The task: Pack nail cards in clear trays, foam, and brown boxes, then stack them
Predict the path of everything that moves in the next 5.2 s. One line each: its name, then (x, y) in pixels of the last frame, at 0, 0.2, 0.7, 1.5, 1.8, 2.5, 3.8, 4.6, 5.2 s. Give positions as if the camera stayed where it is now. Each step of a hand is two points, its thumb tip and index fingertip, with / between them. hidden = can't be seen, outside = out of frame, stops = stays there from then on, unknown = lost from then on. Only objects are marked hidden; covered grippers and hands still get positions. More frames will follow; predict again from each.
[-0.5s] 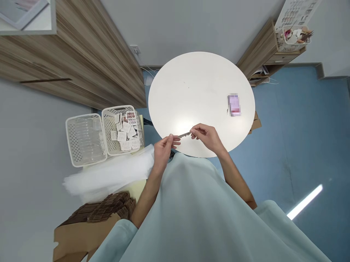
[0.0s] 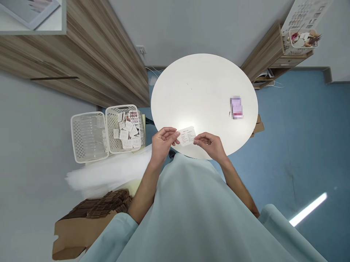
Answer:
white nail card with dark red nails: (186, 136) (187, 136) (190, 136) (175, 141) (174, 142) (132, 148) (134, 149) (177, 144) (198, 147)
clear plastic tray: hidden hidden hidden hidden hidden hidden (99, 144) (178, 138) (197, 145)
left hand: (180, 132)/(176, 131) (180, 132)/(182, 126) (191, 135)/(187, 126) (172, 143)/(171, 139) (168, 144)/(168, 140) (97, 151)/(99, 144) (98, 146)/(102, 143) (176, 137)/(176, 135) (201, 143)/(200, 133)
right hand: (194, 141)/(195, 140) (196, 141)/(196, 140) (194, 139)/(195, 139) (180, 142)/(180, 144) (182, 143)/(182, 145) (133, 145)/(139, 145) (135, 151)/(139, 150) (182, 140)/(183, 135) (202, 151)/(194, 137)

